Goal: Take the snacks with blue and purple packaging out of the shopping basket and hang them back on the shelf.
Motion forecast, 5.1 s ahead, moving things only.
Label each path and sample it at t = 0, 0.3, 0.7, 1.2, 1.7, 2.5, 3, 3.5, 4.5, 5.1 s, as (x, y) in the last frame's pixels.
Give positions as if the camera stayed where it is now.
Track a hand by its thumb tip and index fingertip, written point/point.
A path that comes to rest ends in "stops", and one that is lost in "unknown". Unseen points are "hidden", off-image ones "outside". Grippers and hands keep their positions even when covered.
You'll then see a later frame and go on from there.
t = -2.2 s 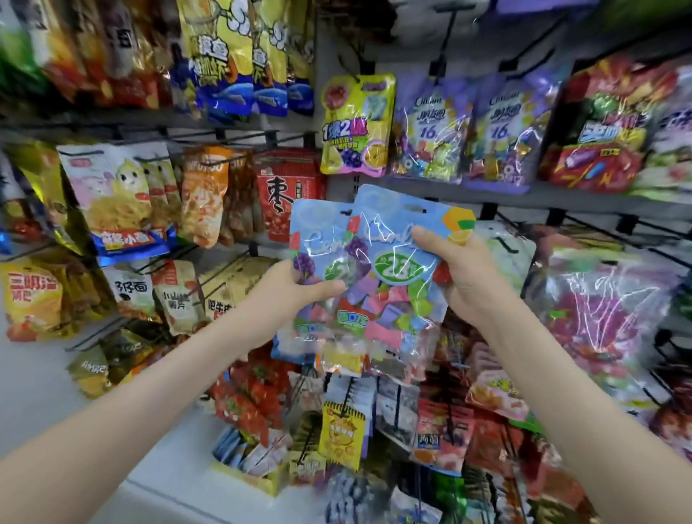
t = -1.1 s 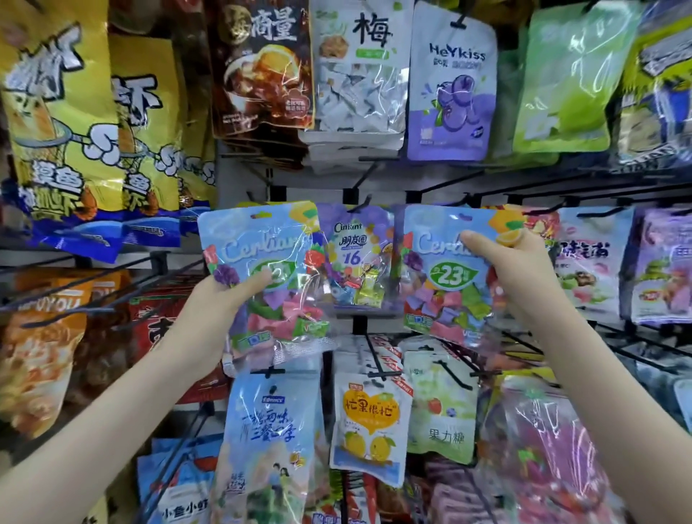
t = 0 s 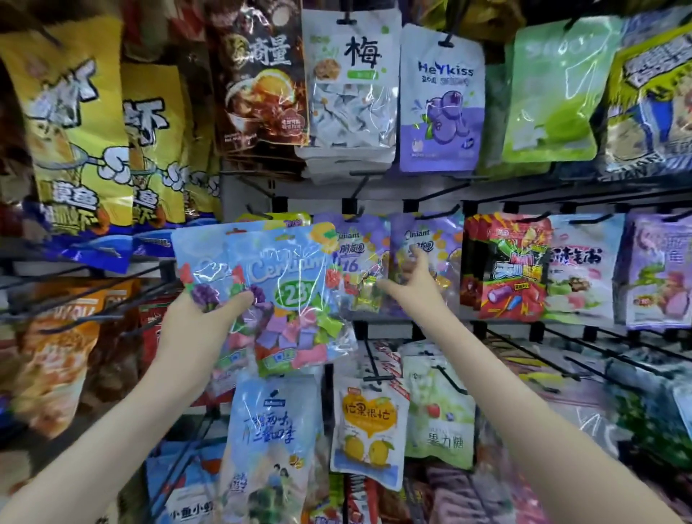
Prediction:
blue Cerliam candy bag: (297, 297) (262, 296) (257, 300) (275, 296) (331, 299) (378, 285) (365, 286) (374, 283) (327, 296) (331, 292)
blue Cerliam candy bag: (211, 292) (160, 291) (157, 287) (175, 289) (241, 290) (291, 273) (278, 271) (286, 268) (228, 274) (247, 285)
purple Cinlant candy bag: (359, 261) (348, 262) (372, 261) (382, 269) (462, 280) (476, 261) (469, 261) (478, 257) (430, 264) (434, 249)
left hand: (249, 291)/(218, 314) (207, 289)/(182, 299) (203, 288)/(185, 305) (221, 289)/(212, 286) (281, 288)/(264, 297) (325, 275)/(295, 301) (316, 274)/(293, 270) (323, 273)/(308, 278) (275, 286)/(259, 295) (271, 286)/(263, 283)
right hand: (375, 280)/(407, 245) (355, 266)/(383, 248) (407, 245)/(398, 237) (414, 252)/(410, 244) (493, 277)/(499, 264) (496, 256)/(500, 240) (496, 256)/(490, 209) (518, 262)/(477, 221) (428, 258)/(439, 221) (327, 307)/(338, 229)

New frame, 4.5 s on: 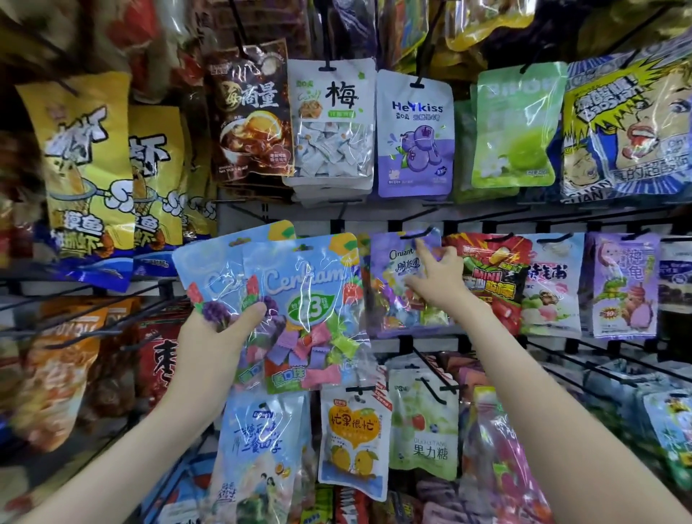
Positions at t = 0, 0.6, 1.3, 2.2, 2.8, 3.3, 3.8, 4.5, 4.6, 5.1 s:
blue Cerliam candy bag: (309, 311) (311, 307) (347, 290) (343, 294) (343, 283) (339, 282) (338, 280) hidden hidden hidden
blue Cerliam candy bag: (218, 292) (236, 301) (238, 302) (235, 299) (230, 294) (225, 292) (237, 298) (330, 299) (340, 293) (343, 292)
purple Cinlant candy bag: (407, 281) (391, 268) stops
left hand: (261, 303)/(247, 311) (258, 302)/(251, 300) (242, 302)/(229, 314) (239, 295)/(229, 307) (230, 289)/(223, 296) (228, 288)/(222, 285) (239, 297)/(235, 290) (340, 300)/(319, 289) (338, 296)/(299, 249) (337, 293)/(315, 237)
right hand: (408, 275)/(419, 240) (308, 321)/(316, 251) (348, 301)/(359, 235) (345, 300)/(356, 239) (346, 290)/(359, 229) (341, 284)/(354, 223) (341, 282)/(353, 236) (337, 283)/(329, 244) (346, 278)/(341, 237) (343, 267)/(343, 221)

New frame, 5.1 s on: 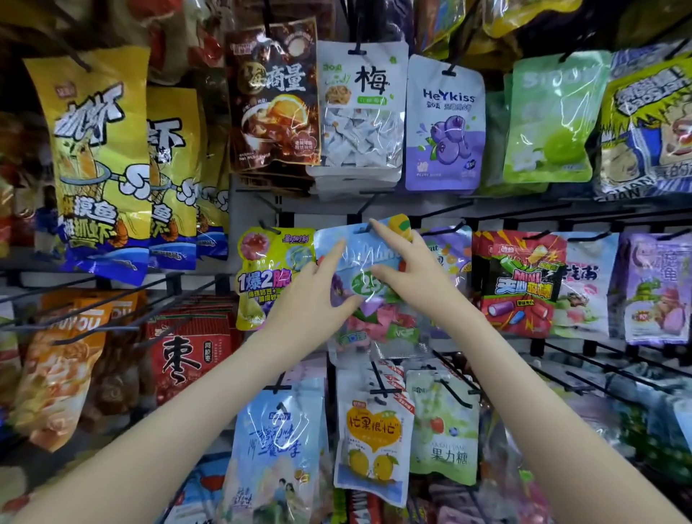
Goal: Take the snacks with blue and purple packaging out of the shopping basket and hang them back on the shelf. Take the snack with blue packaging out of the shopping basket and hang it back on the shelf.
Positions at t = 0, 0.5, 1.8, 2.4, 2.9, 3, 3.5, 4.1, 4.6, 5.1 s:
blue Cerliam candy bag: (370, 290) (354, 270) hidden hidden hidden hidden hidden hidden hidden (359, 277)
light blue Eamon's snack pouch: hidden hidden hidden hidden hidden hidden outside outside outside (325, 457)
left hand: (365, 290)/(342, 231) (358, 304)/(356, 264) outside outside outside outside outside outside outside outside/(334, 434)
right hand: (370, 263)/(371, 214) (364, 286)/(368, 243) outside outside outside outside outside outside outside (411, 446)/(388, 432)

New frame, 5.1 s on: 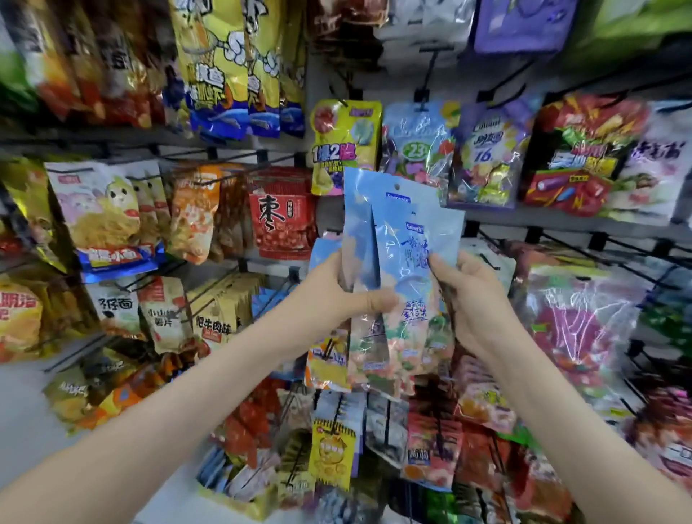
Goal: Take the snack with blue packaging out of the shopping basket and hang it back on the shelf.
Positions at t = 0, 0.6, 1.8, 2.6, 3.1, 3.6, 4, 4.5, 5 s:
light blue Eamon's snack pouch: hidden (433, 168) (424, 144) (369, 297) (342, 297) (338, 287) (340, 285) (336, 270) (340, 258)
light blue Eamon's snack pouch: (413, 292) (348, 182) (331, 176) (271, 254) (239, 297) (256, 291) (264, 296) (265, 293) (277, 301)
light blue Eamon's snack pouch: (365, 248) (325, 129) (312, 98) (261, 184) (227, 231) (244, 227) (253, 234) (256, 233) (272, 240)
left hand: (402, 300)/(374, 240) (345, 179)/(343, 170) (325, 172)/(319, 161) (263, 255)/(259, 239) (231, 295)/(221, 296) (248, 290)/(244, 289) (257, 294)/(254, 284) (258, 293)/(254, 295) (273, 302)/(271, 290)
right hand: (428, 256)/(414, 247) (458, 138)/(452, 157) (450, 110)/(449, 133) (386, 264)/(393, 281) (363, 263)/(368, 278) (357, 261)/(356, 276) (358, 261)/(372, 250) (319, 281)/(345, 246) (333, 274)/(346, 245)

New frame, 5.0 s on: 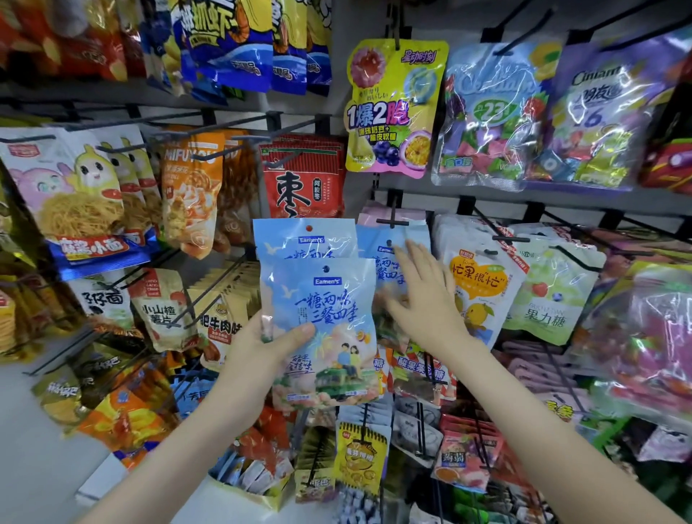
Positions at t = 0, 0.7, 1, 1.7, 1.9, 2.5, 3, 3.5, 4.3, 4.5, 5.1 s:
light blue Eamon's snack pouch: (389, 259) (396, 241) hidden hidden hidden hidden hidden hidden hidden hidden hidden
light blue Eamon's snack pouch: (324, 331) (365, 345) (396, 304) (380, 300) (385, 295) (387, 277) (386, 248) (386, 248) hidden hidden hidden
light blue Eamon's snack pouch: (305, 240) (312, 279) (295, 305) (259, 292) (263, 288) (321, 307) (360, 329) (371, 348) (383, 295) (383, 295) (382, 272)
light blue Eamon's snack pouch: hidden hidden (296, 394) (271, 379) (278, 379) (309, 402) (314, 393) (324, 414) (290, 323) (303, 321) (320, 317)
left hand: (313, 326)/(305, 306) (323, 333)/(325, 311) (285, 317)/(285, 303) (250, 306)/(244, 293) (251, 305)/(252, 283) (303, 325)/(304, 305) (345, 346)/(320, 307) (340, 353)/(348, 339) (270, 290)/(275, 277) (286, 289)/(290, 278) (302, 287)/(306, 277)
right hand: (381, 281)/(395, 241) (386, 300)/(381, 272) (431, 272)/(402, 254) (410, 286)/(391, 234) (397, 285)/(395, 230) (382, 262)/(397, 228) (384, 285)/(401, 276) (390, 287)/(394, 279) (402, 240)/(403, 251) (395, 237)/(397, 237) (375, 264)/(390, 240)

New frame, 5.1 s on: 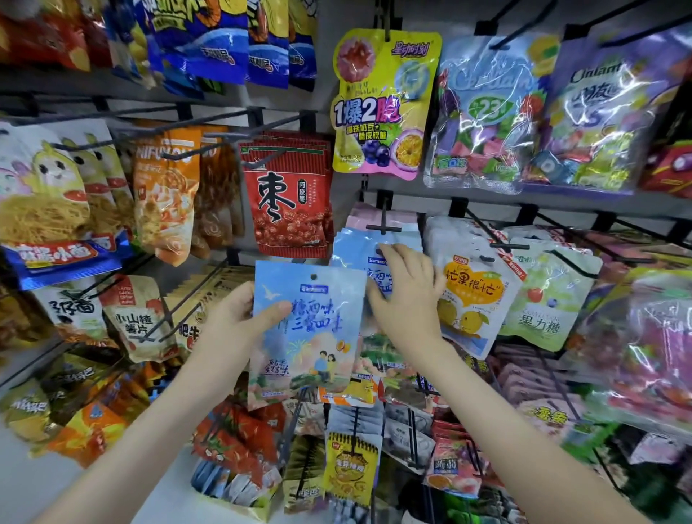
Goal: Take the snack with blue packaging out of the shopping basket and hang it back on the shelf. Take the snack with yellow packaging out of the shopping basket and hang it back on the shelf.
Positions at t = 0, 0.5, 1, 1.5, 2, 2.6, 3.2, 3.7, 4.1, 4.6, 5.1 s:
light blue Eamon's snack pouch: (373, 281) (367, 260) (368, 247) hidden hidden hidden hidden hidden hidden hidden hidden
light blue Eamon's snack pouch: (307, 330) (351, 343) (341, 323) (368, 301) (374, 297) (376, 286) (376, 294) (371, 316) hidden hidden hidden
left hand: (286, 300)/(290, 288) (339, 308)/(347, 291) (327, 283)/(330, 278) (355, 265)/(344, 272) (371, 272)/(358, 232) (378, 275)/(372, 237) (379, 305)/(371, 262) outside outside outside outside
right hand: (366, 272)/(381, 246) (362, 261)/(380, 239) (381, 258)/(383, 242) (387, 269)/(378, 248) (393, 261)/(388, 248) (383, 262)/(385, 238) (393, 300)/(392, 267) outside outside outside outside

